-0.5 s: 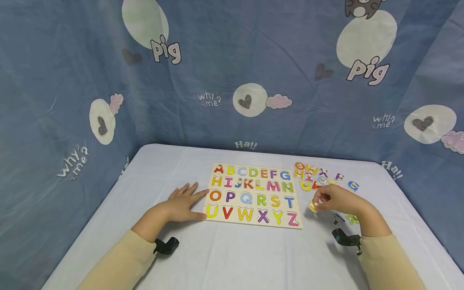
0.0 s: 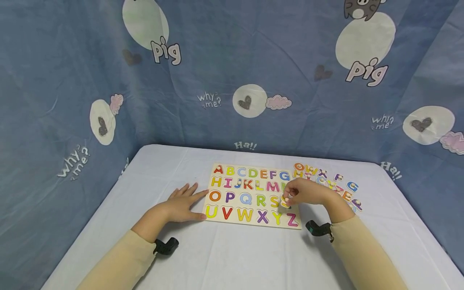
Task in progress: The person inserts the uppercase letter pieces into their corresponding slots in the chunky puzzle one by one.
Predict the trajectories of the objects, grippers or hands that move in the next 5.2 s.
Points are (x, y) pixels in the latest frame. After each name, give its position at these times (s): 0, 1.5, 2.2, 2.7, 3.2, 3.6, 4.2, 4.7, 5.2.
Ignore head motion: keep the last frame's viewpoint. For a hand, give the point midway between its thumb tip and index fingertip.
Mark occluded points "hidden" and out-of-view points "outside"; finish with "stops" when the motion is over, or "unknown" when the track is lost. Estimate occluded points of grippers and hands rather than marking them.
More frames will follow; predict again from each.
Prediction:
yellow-orange letter S piece: (286, 201) (274, 201) stops
blue letter T piece: (337, 220) (337, 220) (337, 220) (337, 220) (336, 220) (335, 219) (315, 203) (290, 202) (289, 202)
right hand: (280, 202) (284, 195) (322, 209) (329, 219) (329, 221) (328, 220) (307, 206) (286, 201) (282, 202)

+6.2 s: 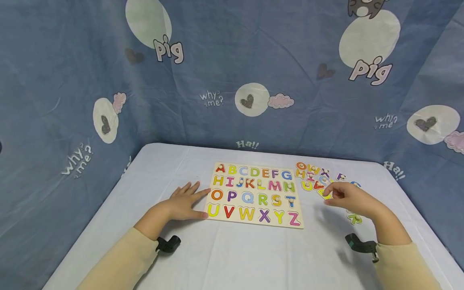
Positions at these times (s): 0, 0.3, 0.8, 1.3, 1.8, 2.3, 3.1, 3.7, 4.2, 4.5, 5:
green letter R piece: (355, 218) (355, 218) (355, 218) (355, 218) (353, 219) (352, 219) (318, 201) (287, 195) (267, 198) (262, 200) (262, 200)
right hand: (317, 200) (331, 206) (346, 213) (348, 217) (348, 218) (348, 218) (313, 201) (281, 195) (261, 196) (256, 197) (255, 198)

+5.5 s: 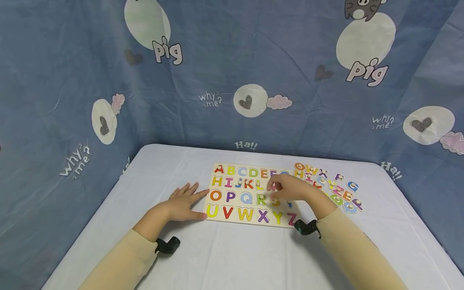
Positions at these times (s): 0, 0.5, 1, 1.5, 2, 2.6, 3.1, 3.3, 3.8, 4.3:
light blue letter Q piece: (349, 207) (349, 207) (349, 207) (349, 207) (349, 208) (348, 208) (346, 204) (336, 201) (295, 191) (257, 196)
right hand: (263, 194) (295, 195) (328, 200) (341, 205) (342, 206) (342, 207) (338, 204) (328, 200) (289, 193) (250, 196)

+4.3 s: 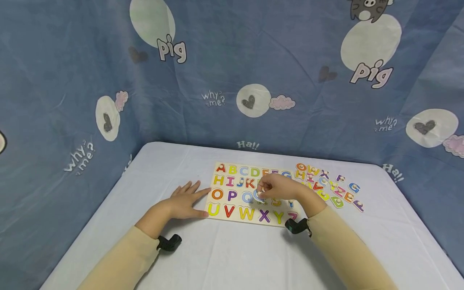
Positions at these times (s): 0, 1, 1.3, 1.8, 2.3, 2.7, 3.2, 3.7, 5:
light blue letter Q piece: (259, 196) (248, 197) stops
green letter D piece: (337, 202) (337, 202) (337, 202) (337, 202) (337, 203) (338, 203) (314, 182) (280, 170) (255, 172)
right hand: (252, 195) (258, 189) (287, 188) (324, 193) (328, 200) (331, 202) (306, 183) (272, 171) (253, 168)

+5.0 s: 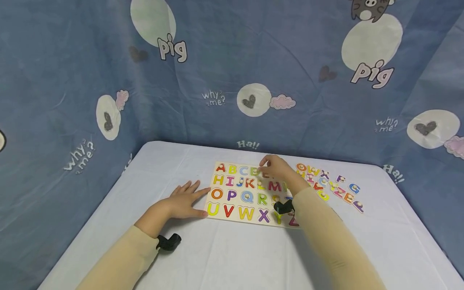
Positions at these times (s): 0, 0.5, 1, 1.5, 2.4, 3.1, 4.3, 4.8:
yellow letter B piece: (323, 195) (323, 195) (323, 195) (323, 195) (307, 178) (245, 167) (232, 170) (232, 169)
right hand: (253, 168) (286, 171) (310, 189) (314, 195) (300, 180) (237, 166) (225, 169) (228, 167)

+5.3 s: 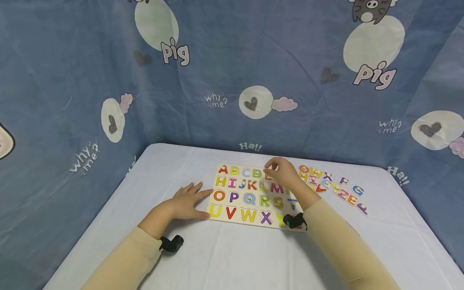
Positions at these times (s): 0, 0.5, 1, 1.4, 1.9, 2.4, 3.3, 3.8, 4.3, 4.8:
yellow letter U piece: (309, 189) (309, 189) (309, 189) (309, 188) (308, 190) (293, 192) (223, 204) (214, 210) stops
right hand: (258, 169) (289, 176) (300, 184) (301, 188) (301, 190) (287, 191) (217, 204) (208, 209) (207, 210) (227, 196)

